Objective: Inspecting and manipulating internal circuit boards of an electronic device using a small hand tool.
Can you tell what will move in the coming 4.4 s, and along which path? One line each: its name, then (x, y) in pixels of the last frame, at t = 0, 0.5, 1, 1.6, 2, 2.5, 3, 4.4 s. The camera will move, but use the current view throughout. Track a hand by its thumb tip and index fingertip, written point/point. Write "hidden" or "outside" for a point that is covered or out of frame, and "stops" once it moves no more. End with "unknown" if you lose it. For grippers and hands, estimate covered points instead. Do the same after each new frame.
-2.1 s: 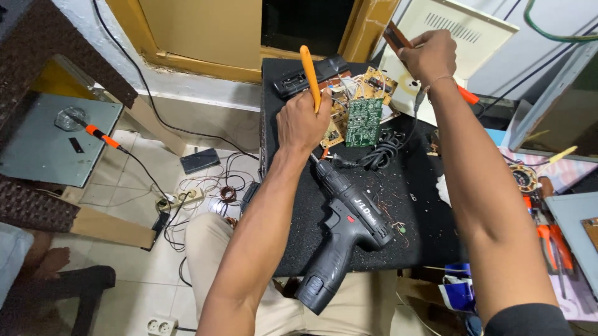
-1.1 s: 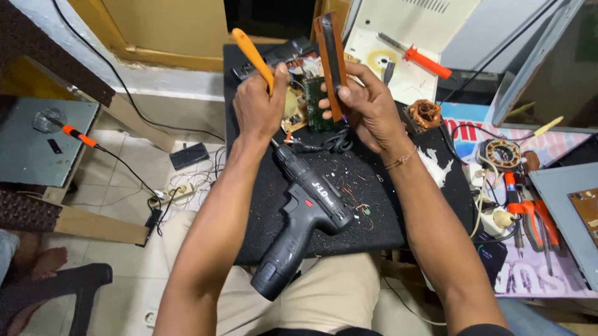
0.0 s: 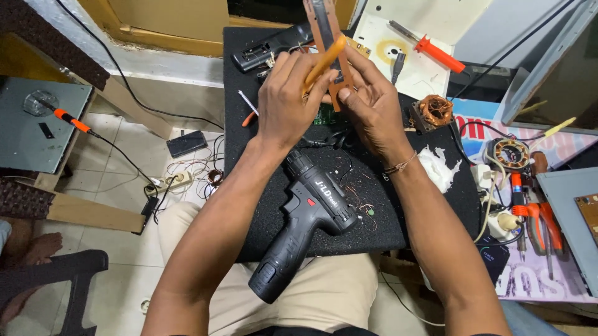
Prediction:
orange-handled brush: (320, 67) (315, 62) (305, 57) (279, 47) (293, 48) (309, 61) stops
long narrow brown and green circuit board: (330, 51) (318, 56) (312, 52) (318, 42) (322, 43) (343, 48) (341, 50) (338, 53)
left hand: (334, 73)/(323, 66) (323, 65)/(313, 68) (314, 59)/(302, 62) (310, 57)/(295, 56) (319, 67)/(312, 64) (332, 78)/(323, 75) stops
right hand: (337, 92)/(342, 45) (350, 98)/(335, 55) (334, 100)/(321, 80) (334, 97)/(326, 72) (330, 100)/(320, 80) (339, 87)/(320, 90) (337, 88)/(318, 82) (335, 90)/(316, 85)

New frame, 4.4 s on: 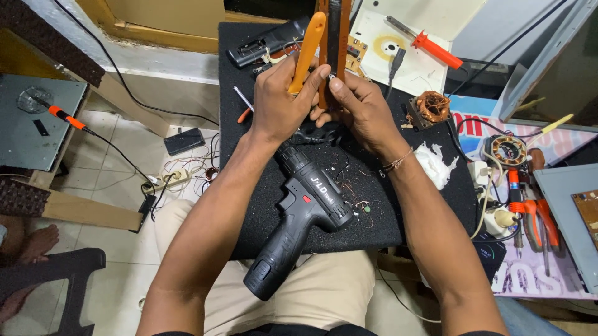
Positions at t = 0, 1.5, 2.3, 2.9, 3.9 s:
orange-handled brush: (306, 56) (294, 66) (325, 103) (314, 83) (264, 32)
long narrow brown and green circuit board: (334, 47) (331, 59) (329, 58) (339, 72) (335, 68)
left hand: (326, 73)/(316, 70) (334, 75)/(323, 57) (348, 86)/(351, 71) (335, 69)/(337, 51) (310, 47)/(308, 54)
right hand: (331, 85)/(312, 80) (327, 87)/(325, 70) (341, 96)/(331, 71) (340, 94)/(332, 63) (342, 100)/(330, 73)

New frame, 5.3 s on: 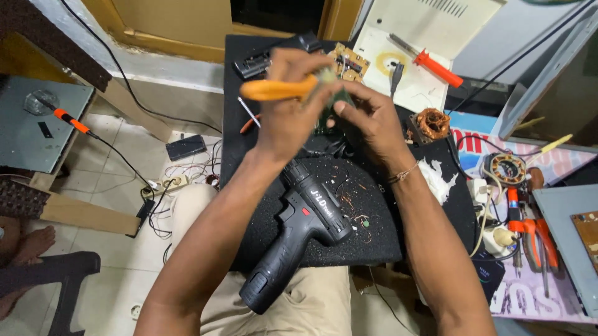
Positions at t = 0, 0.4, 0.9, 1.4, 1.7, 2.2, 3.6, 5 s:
orange-handled brush: (290, 90) (308, 109) (339, 137) (296, 95) (291, 92) (320, 103) (351, 134) (328, 85)
long narrow brown and green circuit board: (342, 103) (339, 95) (329, 76) (329, 107) (336, 109) (340, 113) (356, 89) (365, 90)
left hand: (337, 85)/(332, 65) (334, 96)/(335, 84) (351, 103)/(358, 96) (313, 74)/(310, 58) (304, 67)/(312, 63) (323, 109)/(334, 79) (358, 115)/(368, 110) (359, 104)/(346, 95)
right hand: (335, 106)/(329, 86) (333, 116)/(326, 83) (337, 116)/(333, 100) (327, 117)/(314, 111) (336, 106)/(321, 104) (329, 109)/(318, 107) (371, 79)/(351, 86) (387, 74)/(353, 62)

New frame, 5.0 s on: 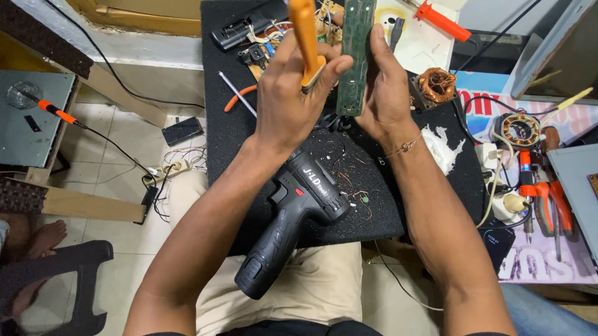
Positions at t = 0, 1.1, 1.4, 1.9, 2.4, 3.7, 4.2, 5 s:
orange-handled brush: (307, 47) (372, 100) (367, 93) (382, 103) (328, 47) (370, 113) (337, 65) (364, 90)
long narrow brown and green circuit board: (355, 51) (360, 50) (359, 50) (355, 47) (357, 52) (377, 38) (381, 52) (381, 41)
left hand: (345, 67)/(330, 58) (337, 84)/(362, 78) (330, 82)/(356, 70) (340, 87)/(363, 80) (343, 62)/(330, 54) (359, 104)/(368, 102) (349, 87)/(355, 67) (364, 105)/(374, 85)
right hand: (378, 29)/(339, 18) (382, 31)/(349, 16) (382, 32)/(349, 15) (374, 35)/(340, 22) (382, 31)/(345, 15) (400, 25)/(363, 14) (410, 25)/(378, 11) (409, 26)/(371, 18)

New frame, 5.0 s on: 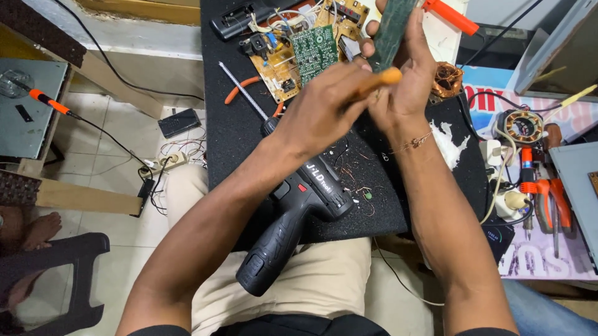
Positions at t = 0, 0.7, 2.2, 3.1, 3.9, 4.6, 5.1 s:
orange-handled brush: (372, 84) (325, 42) (392, 74) (403, 89) (402, 90) (403, 95) (401, 96)
long narrow brown and green circuit board: (391, 33) (408, 42) (412, 43) (423, 50) (418, 49) (422, 48) (423, 50)
left hand: (371, 100)/(382, 79) (345, 69)/(344, 65) (369, 115)/(364, 107) (373, 118)/(376, 102) (370, 115)/(369, 103) (366, 116)/(380, 100) (367, 115)/(362, 109)
right hand: (421, 17)/(380, 7) (447, 13)/(417, 11) (414, 24)/(384, 24) (460, 13)/(421, 21) (453, 13)/(400, 10) (457, 9)/(402, 12) (458, 12)/(415, 28)

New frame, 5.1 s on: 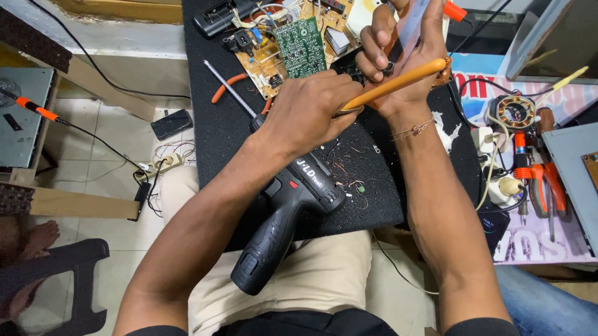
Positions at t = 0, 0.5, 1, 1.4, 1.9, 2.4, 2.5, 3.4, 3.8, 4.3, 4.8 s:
orange-handled brush: (388, 87) (385, 79) (346, 45) (344, 43) (363, 53) (335, 42) (353, 51) (367, 61) (352, 49) (362, 56) (354, 53)
long narrow brown and green circuit board: (406, 39) (407, 36) (393, 46) (373, 50) (364, 45) (364, 52) (365, 55) (369, 44) (371, 52) (361, 47) (365, 57)
left hand: (355, 108)/(349, 103) (358, 111)/(347, 104) (368, 84)/(356, 77) (361, 77)/(354, 65) (354, 77)/(343, 67) (352, 66)/(340, 62) (357, 78)/(352, 65) (355, 86)/(351, 77) (354, 77)/(351, 73) (354, 83)/(339, 75) (360, 82)/(354, 46)
right hand: outside/(397, 16) outside/(396, 13) outside/(379, 11) (412, 7)/(332, 10) (391, 8)/(314, 20) (397, 10)/(315, 18) (396, 12)/(321, 19) (402, 3)/(326, 16) (408, 3)/(331, 15) (390, 12)/(320, 31) (396, 16)/(329, 27)

